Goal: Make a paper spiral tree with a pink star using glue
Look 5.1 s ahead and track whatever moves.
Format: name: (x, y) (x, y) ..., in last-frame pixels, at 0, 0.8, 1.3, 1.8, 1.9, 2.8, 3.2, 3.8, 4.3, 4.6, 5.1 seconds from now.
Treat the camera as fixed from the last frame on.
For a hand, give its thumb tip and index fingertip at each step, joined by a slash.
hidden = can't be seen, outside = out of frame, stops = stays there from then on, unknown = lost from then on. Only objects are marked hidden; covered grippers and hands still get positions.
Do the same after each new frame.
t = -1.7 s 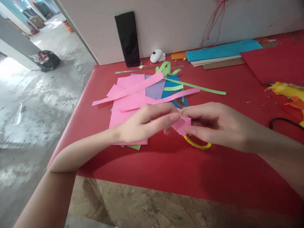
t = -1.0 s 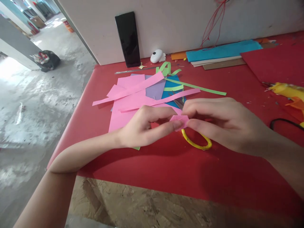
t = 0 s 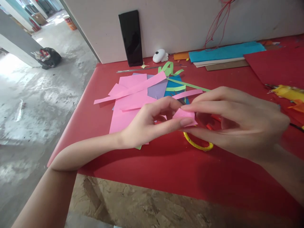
folded pink paper star: (185, 118) (194, 119) (190, 123) (196, 118) (195, 118) (195, 119) (193, 120) (193, 120) (193, 119) (195, 115) (194, 116)
left hand: (205, 118)/(181, 122) (190, 121)/(187, 119) (215, 128)/(181, 125) (206, 114)/(179, 133) (207, 114)/(178, 134) (195, 113)/(176, 132) (192, 118)/(173, 133) (200, 128)/(172, 133) (202, 125)/(169, 130) (195, 119)/(176, 131) (181, 125)/(184, 130)
right hand: (180, 120)/(182, 115) (182, 129)/(189, 124) (184, 131)/(189, 123) (185, 127)/(190, 111) (186, 126)/(188, 110) (185, 128)/(186, 114) (190, 124)/(186, 116) (187, 125)/(185, 116) (183, 126)/(186, 115) (186, 123)/(189, 110) (186, 123)/(192, 107)

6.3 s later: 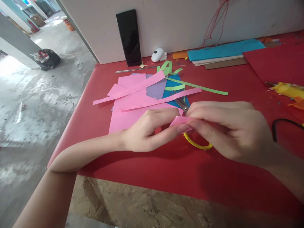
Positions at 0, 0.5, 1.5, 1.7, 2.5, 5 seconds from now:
folded pink paper star: (182, 123) (176, 112) (156, 83) (157, 84) (157, 83) (161, 88)
scissors with yellow and red handles: (192, 127) (192, 118) (254, 84) (242, 116) (213, 127) hidden
long pink paper strip: (162, 100) (162, 100) (176, 107) (167, 120) stops
left hand: (185, 125)/(171, 137) (182, 111)/(168, 130) (164, 75)/(154, 102) (168, 74)/(153, 108) (158, 78)/(154, 109) (159, 87)/(156, 115)
right hand: (188, 120)/(192, 135) (197, 123)/(194, 119) (224, 104)/(216, 93) (218, 128)/(202, 101) (222, 128)/(200, 106) unknown

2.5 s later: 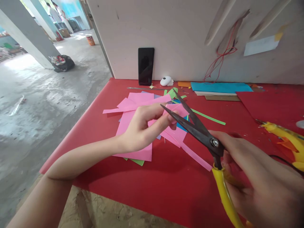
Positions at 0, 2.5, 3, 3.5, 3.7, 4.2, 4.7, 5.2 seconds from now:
folded pink paper star: (177, 113) (180, 118) (175, 119) (179, 119) (179, 124) (184, 133) (200, 159) (195, 156)
scissors with yellow and red handles: (218, 155) hidden hidden hidden (206, 135) (201, 136) (213, 137) (213, 137)
left hand: (180, 111)/(170, 131) (179, 117)/(173, 137) (185, 115)/(168, 137) (187, 117)/(171, 140) (187, 120)/(172, 143) (194, 131)/(176, 153) (206, 163)/(188, 174) (215, 174)/(195, 161)

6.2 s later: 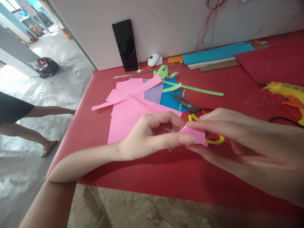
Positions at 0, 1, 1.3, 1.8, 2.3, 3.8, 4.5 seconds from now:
folded pink paper star: (193, 136) (194, 135) (189, 131) (193, 129) (195, 127) (191, 133) (194, 134)
left hand: (205, 140)/(182, 141) (208, 137)/(169, 149) (193, 134)/(171, 144) (195, 140)/(202, 131) (189, 124)/(191, 123) (189, 129)/(166, 143) (195, 144)/(174, 142)

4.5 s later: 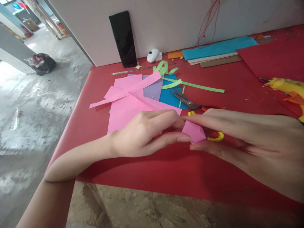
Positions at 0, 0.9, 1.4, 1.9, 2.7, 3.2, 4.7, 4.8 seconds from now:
folded pink paper star: (194, 132) (194, 129) (195, 125) (198, 131) (194, 133) (192, 135) (200, 146) (199, 142)
left hand: (195, 142)/(173, 140) (190, 130)/(177, 131) (210, 122)/(177, 133) (215, 128)/(179, 139) (185, 139)/(175, 137) (175, 133)/(170, 137) (179, 143)/(167, 156) (176, 139)/(166, 152)
right hand: (194, 133)/(179, 125) (197, 133)/(176, 112) (192, 127)/(180, 113) (194, 136)/(182, 116) (195, 135)/(179, 123) (200, 138)/(178, 128) (200, 157)/(182, 125) (198, 154)/(186, 131)

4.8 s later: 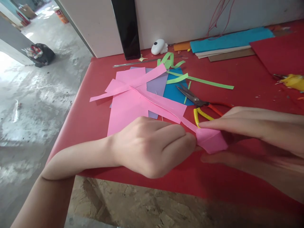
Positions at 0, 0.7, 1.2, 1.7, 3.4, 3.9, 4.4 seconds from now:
folded pink paper star: (211, 141) (205, 136) (206, 134) (204, 137) (199, 152) (200, 132) (202, 134)
left hand: (185, 137)/(172, 151) (198, 143)/(179, 136) (192, 134)/(185, 130) (190, 136)/(183, 130) (184, 147)/(174, 151) (184, 135)/(173, 144) (196, 138)/(174, 136)
right hand: (210, 154)/(195, 128) (212, 141)/(181, 122) (210, 139)/(193, 124) (208, 142)/(197, 137) (208, 151)/(185, 151) (211, 141)/(191, 126) (208, 142)/(185, 131)

